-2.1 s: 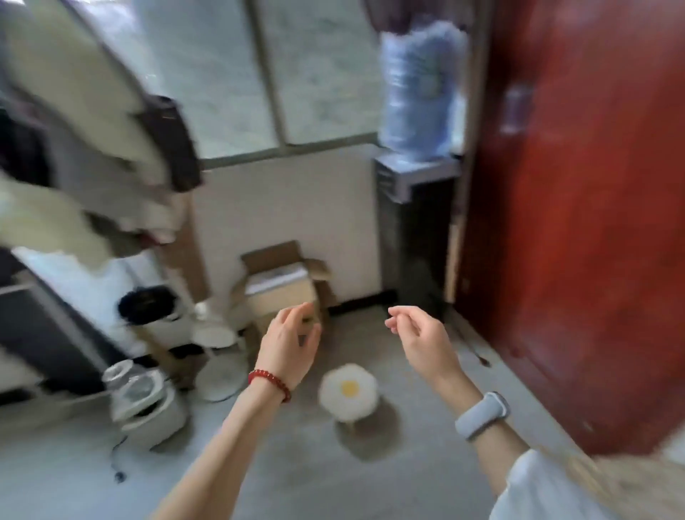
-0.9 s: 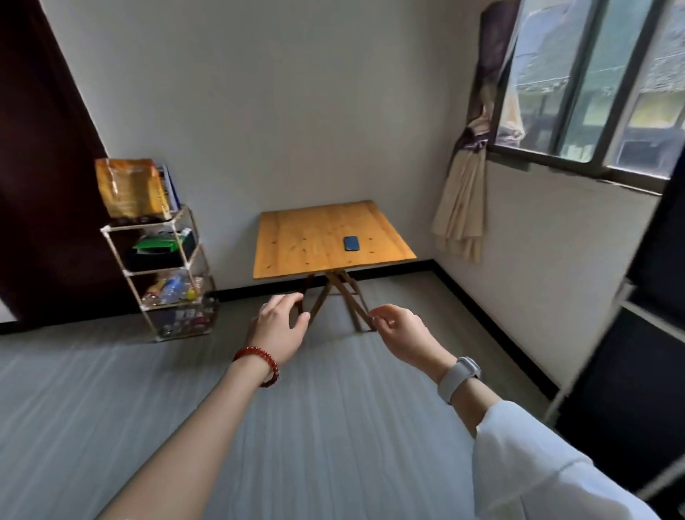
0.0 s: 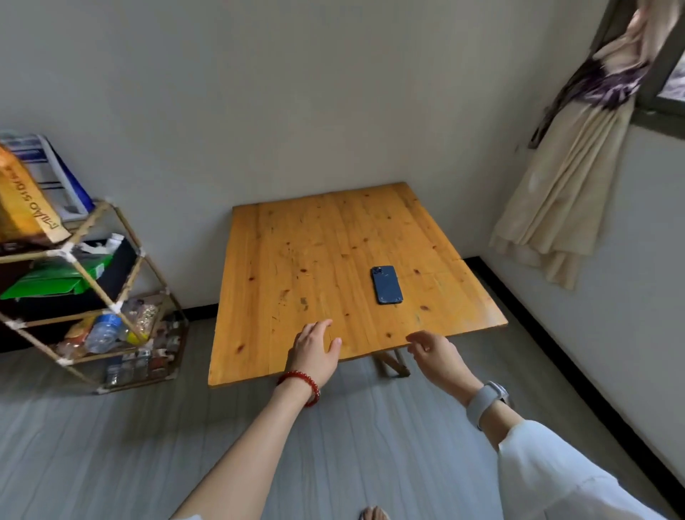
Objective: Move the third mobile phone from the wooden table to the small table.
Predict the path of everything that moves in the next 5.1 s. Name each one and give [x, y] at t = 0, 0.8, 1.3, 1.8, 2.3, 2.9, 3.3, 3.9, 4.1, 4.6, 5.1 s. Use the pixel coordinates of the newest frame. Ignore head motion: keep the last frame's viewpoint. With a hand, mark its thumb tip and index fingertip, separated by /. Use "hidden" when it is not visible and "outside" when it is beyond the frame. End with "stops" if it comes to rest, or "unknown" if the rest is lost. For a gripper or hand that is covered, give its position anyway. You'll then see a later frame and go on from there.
blue smartphone: [386, 284] [385, 278] [376, 279] [374, 280] [422, 311] hidden hidden hidden hidden hidden hidden
left hand: [338, 334]/[331, 317] [356, 300]/[349, 276] [358, 300]/[349, 271] [351, 299]/[349, 275] [391, 291]/[391, 279] outside unknown
right hand: [417, 338]/[406, 336] [379, 288]/[400, 289] [373, 292]/[391, 288] [366, 295]/[389, 292] [433, 323]/[429, 327] unknown

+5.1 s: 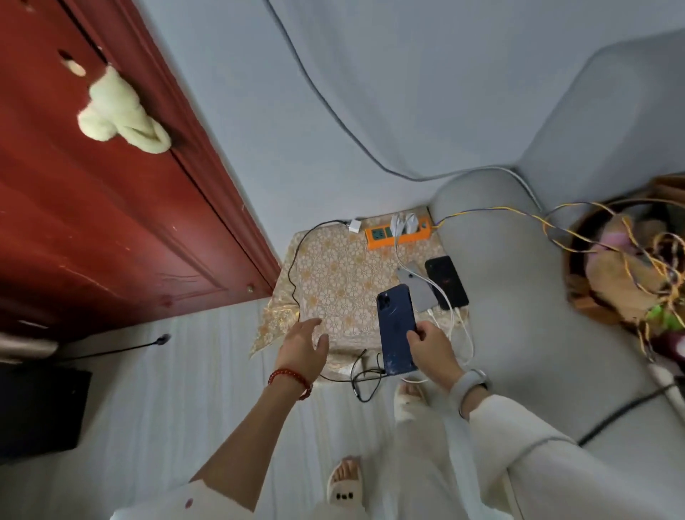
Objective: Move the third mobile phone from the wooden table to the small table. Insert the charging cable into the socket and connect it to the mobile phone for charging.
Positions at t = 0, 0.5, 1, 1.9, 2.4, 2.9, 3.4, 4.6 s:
blue smartphone: [398, 329] [385, 292] [383, 283] [387, 294] stops
black charging cable with white plug: [291, 281] [291, 281] [291, 281] [349, 296] [342, 262] [336, 262] [334, 260] [338, 274]
left hand: [324, 334]/[318, 319] [338, 294]/[330, 287] [320, 257]/[300, 236] [341, 247]/[343, 249] [328, 246]/[331, 250] [329, 243]/[332, 247] [322, 240]/[324, 246] [330, 250]/[329, 255]
right hand: [409, 332]/[406, 337] [398, 295]/[398, 300] [373, 292]/[369, 274] [356, 261]/[358, 266] [387, 206]/[383, 208] [386, 214]/[383, 215] [384, 221]/[384, 220] [387, 226]/[382, 224]

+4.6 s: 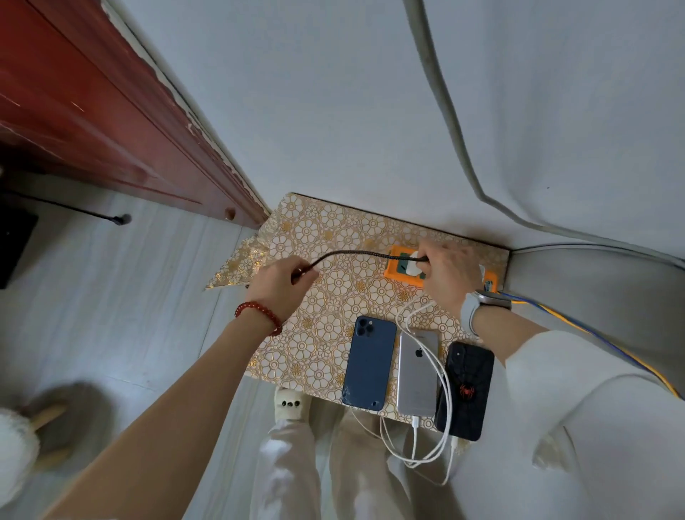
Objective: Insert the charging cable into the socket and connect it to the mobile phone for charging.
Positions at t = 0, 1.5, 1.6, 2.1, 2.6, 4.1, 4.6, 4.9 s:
black charging cable with white plug: [342, 252] [266, 357] [285, 358] [185, 351] [145, 342] [203, 390] [203, 392] [183, 416]
left hand: [313, 267]/[310, 272] [240, 362]/[257, 365] [238, 388]/[261, 367] [211, 422]/[218, 447] [205, 402]/[223, 399] [143, 427]/[162, 401] [162, 434]/[186, 426] [246, 488]/[260, 437]
right hand: [427, 265]/[421, 259] [234, 465]/[224, 475] [256, 457]/[242, 469] [273, 503]/[242, 498] [297, 512]/outside outside outside outside

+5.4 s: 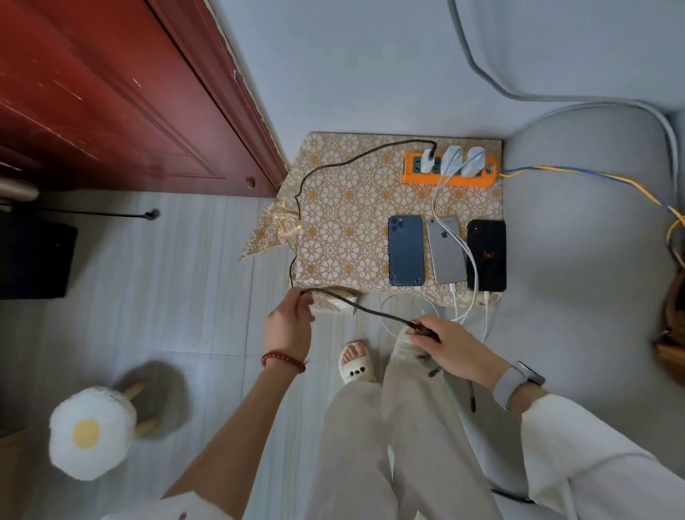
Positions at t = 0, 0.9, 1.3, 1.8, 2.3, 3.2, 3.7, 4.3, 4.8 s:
black charging cable with white plug: [292, 270] [293, 285] [297, 268] [345, 301] [348, 303] [352, 311] [377, 317] [399, 309] [438, 307]
left hand: [300, 294]/[312, 302] [303, 331]/[308, 325] [368, 293]/[368, 286] [376, 285]/[387, 280] [374, 287]/[382, 283] [362, 317]/[361, 308] [368, 295]/[366, 291] [395, 266]/[393, 263] [403, 263]/[405, 263]
right hand: [412, 334]/[415, 345] [478, 266]/[464, 273] [395, 317]/[390, 322] [394, 322]/[390, 335] [396, 317]/[393, 322] [427, 326]/[423, 324] [422, 314]/[417, 322] [433, 264]/[424, 272] [434, 287]/[426, 298]

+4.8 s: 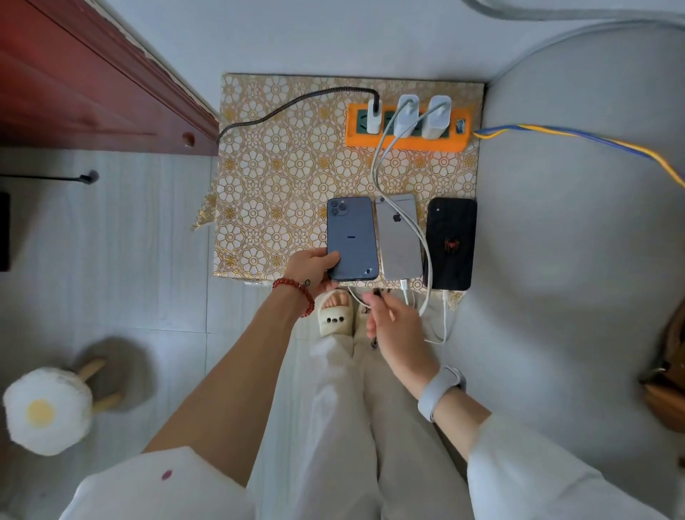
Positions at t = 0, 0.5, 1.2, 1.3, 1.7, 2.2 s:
black charging cable with white plug: [375, 316] [359, 316] [351, 325] [351, 323] [354, 324] [346, 318]
left hand: [338, 257]/[343, 255] [342, 256]/[347, 256] [336, 269]/[341, 266] [335, 269]/[338, 266] [336, 270]/[339, 262] [330, 264]/[329, 248]
right hand: [370, 293]/[358, 307] [353, 289]/[340, 299] [342, 303]/[334, 310] [343, 302]/[332, 310] [365, 299]/[353, 315] [363, 288]/[362, 252]

